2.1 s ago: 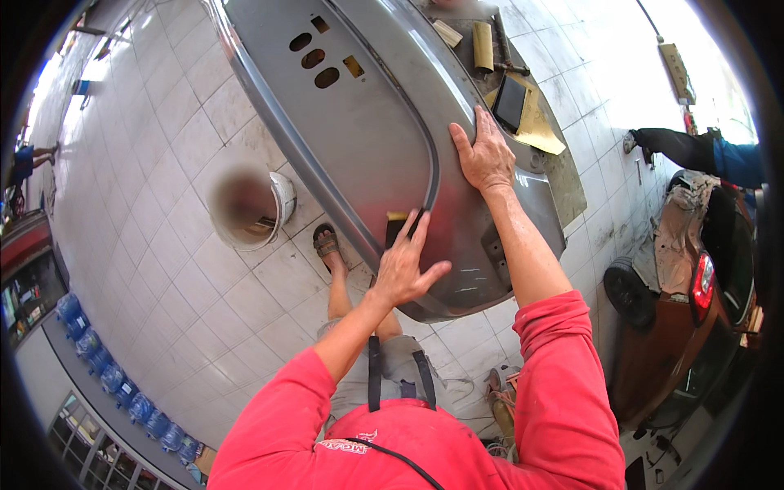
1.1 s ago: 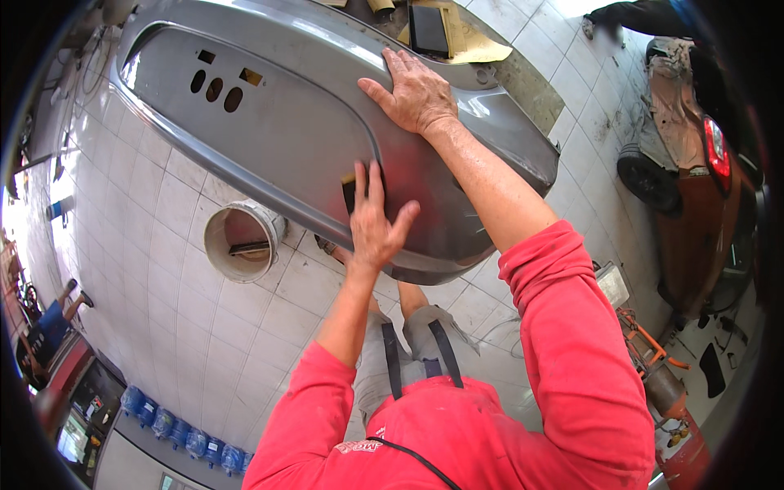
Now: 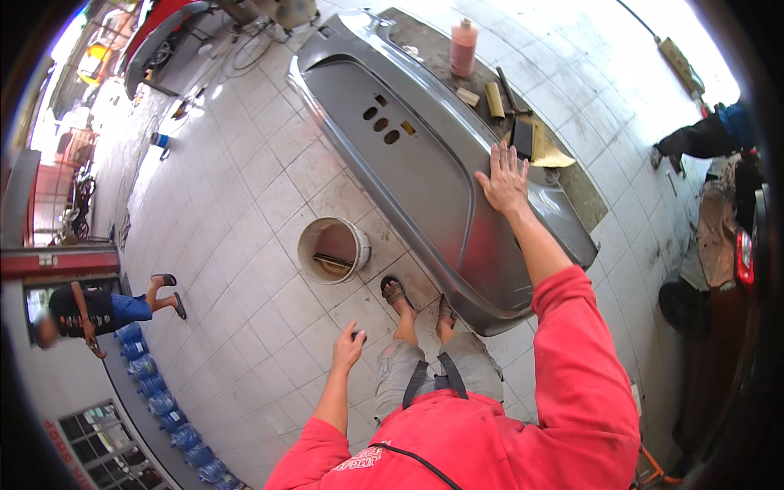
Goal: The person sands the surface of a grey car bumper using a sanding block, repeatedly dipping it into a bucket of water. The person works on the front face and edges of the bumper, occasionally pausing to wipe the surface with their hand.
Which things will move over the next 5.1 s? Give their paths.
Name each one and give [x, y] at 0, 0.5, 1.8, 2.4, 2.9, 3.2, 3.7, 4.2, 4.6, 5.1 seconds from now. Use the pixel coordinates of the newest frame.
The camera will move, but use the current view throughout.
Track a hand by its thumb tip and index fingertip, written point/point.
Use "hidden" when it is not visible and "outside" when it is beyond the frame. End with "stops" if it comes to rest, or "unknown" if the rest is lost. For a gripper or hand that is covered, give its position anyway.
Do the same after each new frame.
black and yellow folded sandpaper: [358, 334] [334, 410] [307, 402] [288, 391] [269, 346] [251, 321] [228, 244] [247, 204] [238, 197] [247, 175]
left hand: [364, 336]/[354, 324] [340, 401]/[323, 391] [304, 397]/[293, 389] [287, 384]/[266, 370] [269, 347]/[247, 331] [246, 327]/[234, 321] [224, 244]/[223, 227] [240, 221]/[231, 198] [228, 193]/[233, 191] [222, 172]/[228, 171]
right hand: [475, 177]/[494, 148] [527, 400]/[536, 402] [472, 330]/[487, 322] [454, 292]/[489, 277] [436, 283]/[475, 271] [439, 279]/[464, 268] [236, 229]/[242, 230] [239, 204]/[254, 209] [247, 183]/[257, 185] [267, 140]/[271, 144]

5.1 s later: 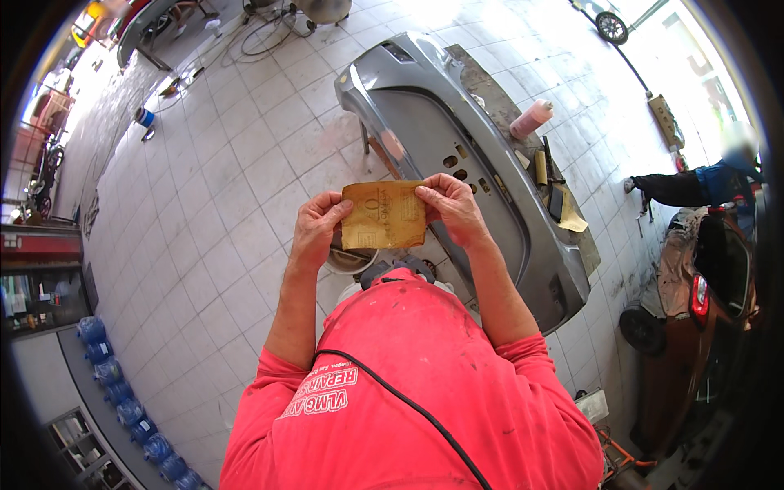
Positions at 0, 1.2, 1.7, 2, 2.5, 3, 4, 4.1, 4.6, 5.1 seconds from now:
grey car bumper: [481, 176] [481, 176] [467, 181] [465, 183] [382, 215] [404, 237] [427, 233] [425, 232] [416, 226] [431, 238]
black and yellow folded sandpaper: [383, 214] [351, 287] [362, 311] [408, 259] [367, 256] [384, 266] [419, 266] [419, 267] [392, 255] [344, 230]
left hand: [345, 202]/[350, 201] [349, 250]/[351, 261] [368, 281]/[359, 288] [414, 217]/[408, 221] [346, 212]/[371, 233] [364, 227]/[388, 245] [414, 233]/[415, 247] [415, 234]/[415, 248] [385, 249]/[386, 248] [343, 233]/[342, 231]
right hand: [419, 187]/[416, 190] [521, 177]/[524, 184] [507, 168]/[513, 182] [499, 170]/[503, 189] [411, 234]/[428, 247] [429, 244]/[443, 257] [456, 253]/[476, 238] [455, 246]/[474, 233] [458, 244]/[478, 230] [473, 239]/[489, 226]

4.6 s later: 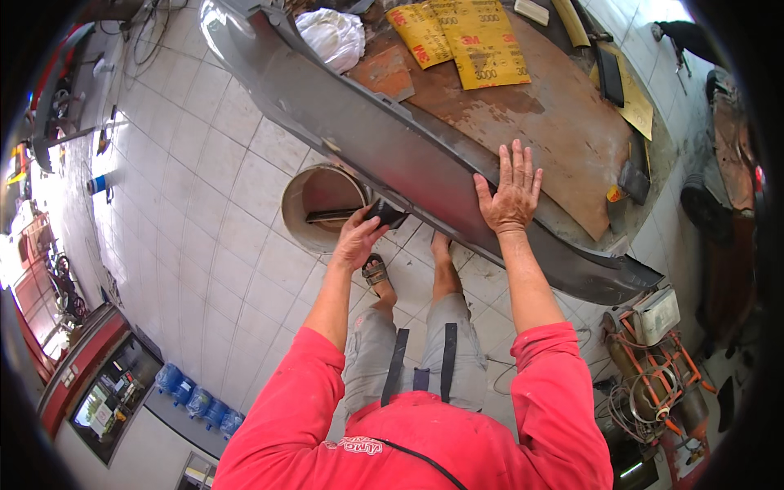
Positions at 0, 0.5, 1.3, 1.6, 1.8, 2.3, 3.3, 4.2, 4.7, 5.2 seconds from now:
grey car bumper: [402, 165] [430, 176] stops
black and yellow folded sandpaper: [386, 214] [319, 191] hidden hidden hidden [283, 154] [324, 132] [278, 81] [288, 137] [295, 169]
left hand: [372, 213]/[374, 206] [320, 195]/[318, 193] [312, 169]/[310, 159] [302, 177]/[301, 172] [299, 173]/[293, 169] [272, 156]/[268, 138] [385, 150]/[360, 123] [292, 84]/[286, 63] [339, 174]/[341, 172] [289, 165]/[289, 154]
right hand: [477, 175]/[503, 145] [499, 165]/[520, 138] [495, 149]/[539, 121] [493, 152]/[535, 123] [488, 151]/[530, 122] [497, 145]/[529, 118] [489, 154]/[520, 126] [537, 180]/[577, 165] [539, 190]/[579, 175] [535, 186]/[574, 169]

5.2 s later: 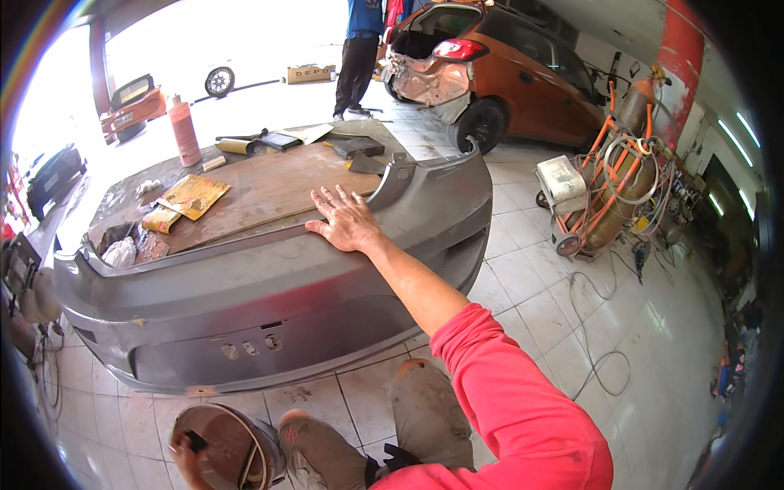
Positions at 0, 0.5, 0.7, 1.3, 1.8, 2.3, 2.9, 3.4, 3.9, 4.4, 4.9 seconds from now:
black and yellow folded sandpaper: [194, 441] [215, 271] [95, 307] [101, 304] [93, 311] [144, 296] [130, 349] [138, 351] [144, 353] [186, 342] [218, 434]
left hand: [183, 436]/[179, 428] [240, 290]/[221, 264] [115, 299]/[108, 284] [146, 280]/[132, 274] [132, 290]/[119, 284] [199, 299]/[178, 282] [161, 322]/[133, 320] [170, 314]/[141, 319] [148, 316]/[135, 333] [172, 313]/[163, 329] [206, 431]/[191, 421]
right hand: [302, 226]/[312, 191] [313, 225]/[326, 187] [297, 226]/[308, 187] [309, 220]/[316, 182] [316, 219]/[323, 181] [319, 217]/[327, 181] stops

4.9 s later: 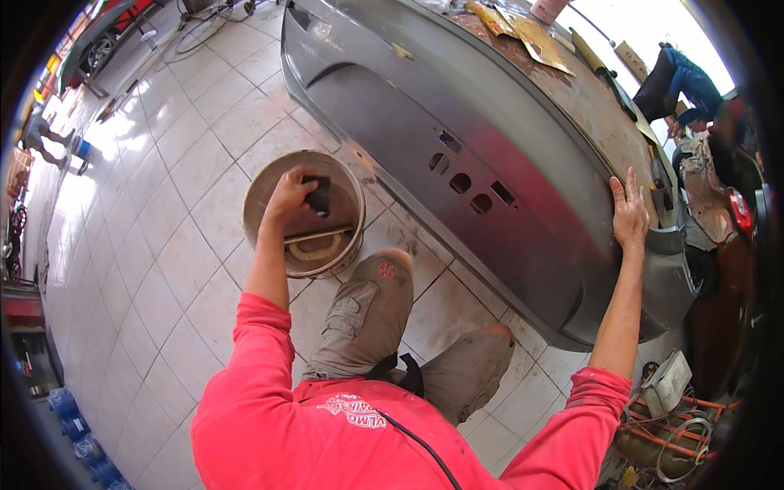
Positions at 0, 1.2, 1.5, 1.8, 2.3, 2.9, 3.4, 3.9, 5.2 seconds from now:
black and yellow folded sandpaper: [317, 195] [379, 93] [390, 101] [403, 112] [361, 75] [371, 81] [373, 80] [433, 108] [416, 76]
left hand: [313, 183]/[310, 162] [420, 73]/[380, 76] [436, 103]/[388, 80] [451, 121]/[402, 85] [425, 91]/[374, 62] [428, 95]/[384, 61] [416, 74]/[373, 56] [472, 123]/[444, 78] [432, 98]/[433, 53]

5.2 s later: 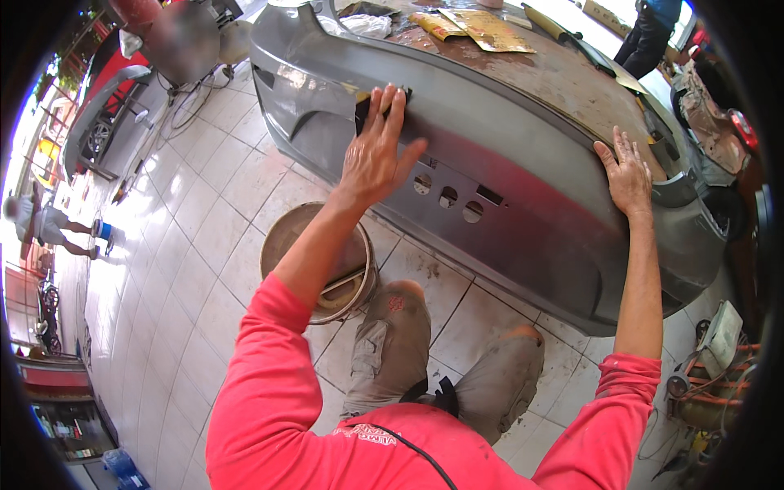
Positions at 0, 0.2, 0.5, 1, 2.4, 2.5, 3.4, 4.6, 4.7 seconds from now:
black and yellow folded sandpaper: [370, 109] [298, 86] [303, 87] [331, 94] [321, 96] [299, 87] [297, 87] [441, 144] [342, 106]
left hand: [393, 126]/[378, 81] [322, 110]/[323, 67] [324, 114]/[330, 70] [332, 120]/[347, 77] [333, 116]/[342, 76] [319, 110]/[326, 71] [310, 105]/[310, 71] [467, 157]/[438, 113] [389, 120]/[363, 87]

